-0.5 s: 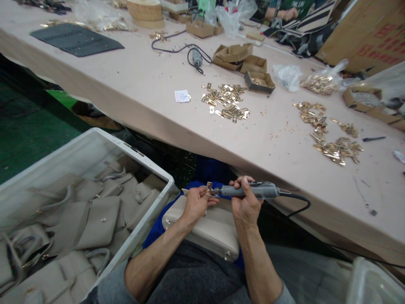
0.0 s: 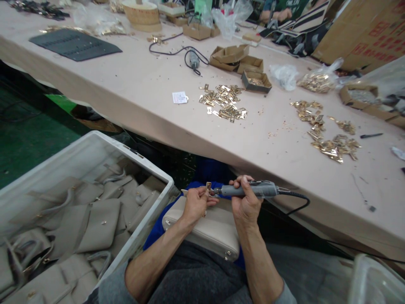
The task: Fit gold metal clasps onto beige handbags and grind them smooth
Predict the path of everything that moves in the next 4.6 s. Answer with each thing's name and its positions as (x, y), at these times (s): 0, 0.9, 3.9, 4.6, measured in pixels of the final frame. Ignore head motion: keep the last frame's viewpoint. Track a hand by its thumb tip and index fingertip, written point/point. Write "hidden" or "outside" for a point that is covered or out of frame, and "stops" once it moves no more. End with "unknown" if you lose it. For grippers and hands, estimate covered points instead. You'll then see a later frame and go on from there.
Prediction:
grey electric screwdriver: (248, 190) (247, 189) (220, 196) (260, 200)
gold metal clasp: (208, 187) (209, 187) hidden (210, 196)
right hand: (244, 179)/(246, 181) (244, 178)/(246, 180) (195, 215)/(201, 205) (239, 200)/(245, 196)

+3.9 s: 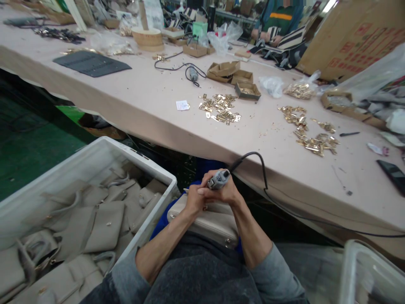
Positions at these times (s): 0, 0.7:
grey electric screwdriver: (218, 180) (250, 179)
right hand: (199, 195)/(203, 189) (233, 180)/(238, 178)

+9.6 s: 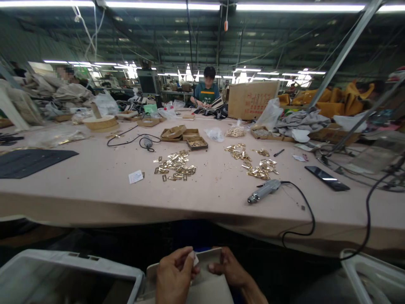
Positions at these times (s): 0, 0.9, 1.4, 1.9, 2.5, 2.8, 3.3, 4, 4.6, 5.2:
beige handbag: (204, 283) hidden hidden (202, 285) outside outside outside outside outside outside
gold metal clasp: hidden hidden (254, 173) (238, 184) (197, 260) (192, 267) (192, 273) (195, 278) (194, 282) (191, 270)
right hand: (211, 271)/(210, 265) (264, 176)/(261, 173) (259, 174)/(258, 173) (239, 183)/(237, 178) (197, 253)/(199, 249) (192, 258)/(191, 256) (191, 263)/(189, 263) (194, 267)/(189, 267) (196, 270)/(192, 269) (194, 269)/(189, 273)

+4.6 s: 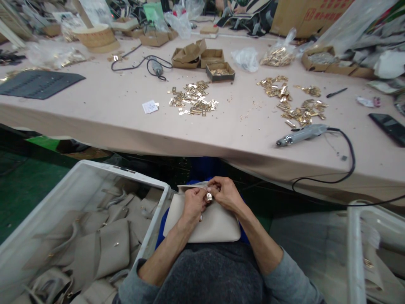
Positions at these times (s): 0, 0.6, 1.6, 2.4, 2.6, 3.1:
gold metal clasp: (209, 196) (207, 189) (211, 190) stops
left hand: (209, 187)/(207, 196) (204, 188)/(207, 196) (210, 189)/(211, 189) (213, 189)/(217, 187) (215, 190)/(216, 185) (212, 187)/(212, 189)
right hand: (211, 189)/(207, 188) (210, 188)/(206, 190) (213, 188)/(209, 191) (212, 183)/(211, 185) (211, 182)/(211, 185) (207, 181)/(208, 186)

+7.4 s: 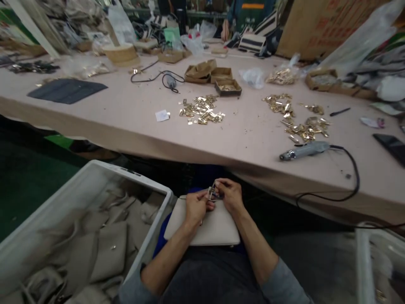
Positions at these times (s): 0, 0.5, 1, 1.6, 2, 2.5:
right hand: (216, 183)/(216, 182) (211, 187)/(211, 187) (210, 188)/(210, 188) (210, 188)/(209, 189) (210, 189)/(209, 188) (213, 193)/(208, 192)

